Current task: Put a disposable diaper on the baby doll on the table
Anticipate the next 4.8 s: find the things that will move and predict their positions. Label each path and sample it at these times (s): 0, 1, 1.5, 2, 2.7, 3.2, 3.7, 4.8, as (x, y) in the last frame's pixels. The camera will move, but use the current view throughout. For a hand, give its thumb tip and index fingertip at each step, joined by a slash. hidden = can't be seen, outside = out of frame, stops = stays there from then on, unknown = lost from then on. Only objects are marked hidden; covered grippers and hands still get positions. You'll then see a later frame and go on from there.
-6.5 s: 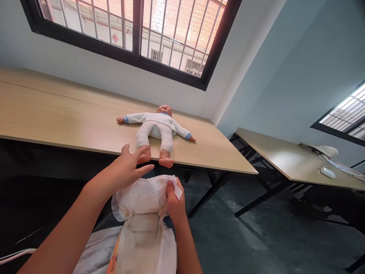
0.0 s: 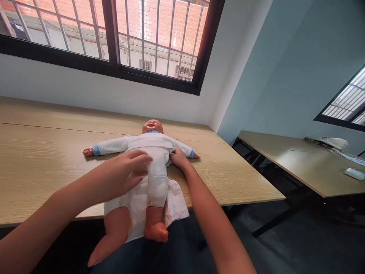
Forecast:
baby doll in white outfit: (151, 150) (151, 150) (151, 150) (151, 150) (151, 150) (146, 149) (142, 160) (143, 159)
white disposable diaper: (144, 199) (145, 201) (143, 200) (145, 184) (145, 157) (145, 157) (140, 175) (141, 181)
right hand: (169, 155)/(165, 156) (159, 158)/(160, 162) (169, 198)/(160, 199) (175, 208)/(156, 185) (162, 152)/(161, 156) (163, 150)/(162, 153) (163, 156)/(166, 159) (179, 153)/(178, 155)

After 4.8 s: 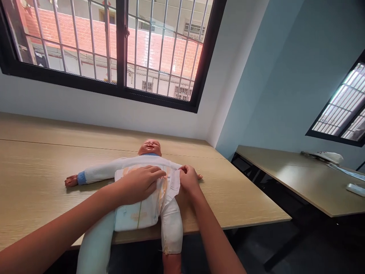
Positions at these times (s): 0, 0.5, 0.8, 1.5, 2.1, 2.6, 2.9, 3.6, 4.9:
white disposable diaper: (140, 201) (138, 205) (138, 207) (137, 202) (137, 202) (132, 204) (134, 203) (137, 203) (136, 200)
right hand: (179, 170)/(178, 172) (174, 190)/(174, 187) (174, 188)/(174, 181) (175, 184)/(175, 181) (176, 184)/(177, 179) (176, 185)/(179, 179) (176, 183)/(179, 178) (165, 178)/(163, 170) (132, 177)/(127, 179)

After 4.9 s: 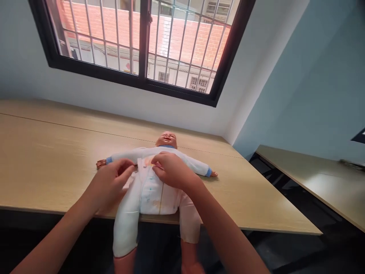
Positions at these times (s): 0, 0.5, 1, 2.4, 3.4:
left hand: (135, 170)/(136, 171) (149, 202)/(149, 178) (133, 177)/(132, 175) (142, 160)/(138, 166) (142, 161)/(139, 165)
right hand: (156, 166)/(152, 168) (141, 155)/(152, 153) (142, 164)/(146, 165) (145, 163)/(145, 161) (143, 174)/(144, 165)

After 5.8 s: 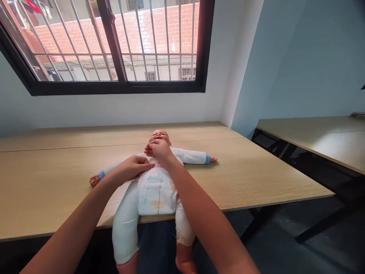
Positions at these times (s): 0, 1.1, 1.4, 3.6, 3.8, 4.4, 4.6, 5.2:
left hand: (157, 165)/(144, 170) (155, 185)/(156, 164) (155, 185)/(157, 166) (148, 190)/(140, 176) (148, 190)/(139, 172) (147, 210)/(138, 178) unknown
right hand: (151, 146)/(148, 147) (170, 178)/(170, 167) (170, 176)/(169, 168) (179, 176)/(185, 168) (171, 183)/(177, 172) (158, 215)/(165, 188) (158, 206)/(162, 182) (158, 215)/(167, 177)

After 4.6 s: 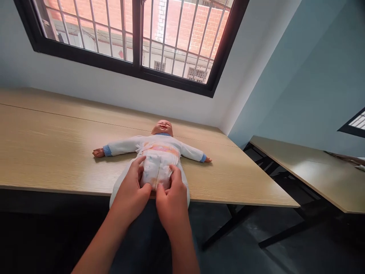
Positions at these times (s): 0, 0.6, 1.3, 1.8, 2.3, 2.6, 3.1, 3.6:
white disposable diaper: (157, 166) (157, 165) (157, 159) (156, 159) (157, 159) (159, 157) (159, 163) (159, 169)
right hand: (162, 183)/(167, 163) (161, 189)/(173, 160) (173, 173)/(168, 161) (167, 188)/(166, 166) (185, 176)/(182, 172) (160, 178)/(161, 156) (179, 173)/(179, 166) (175, 188)/(181, 182)

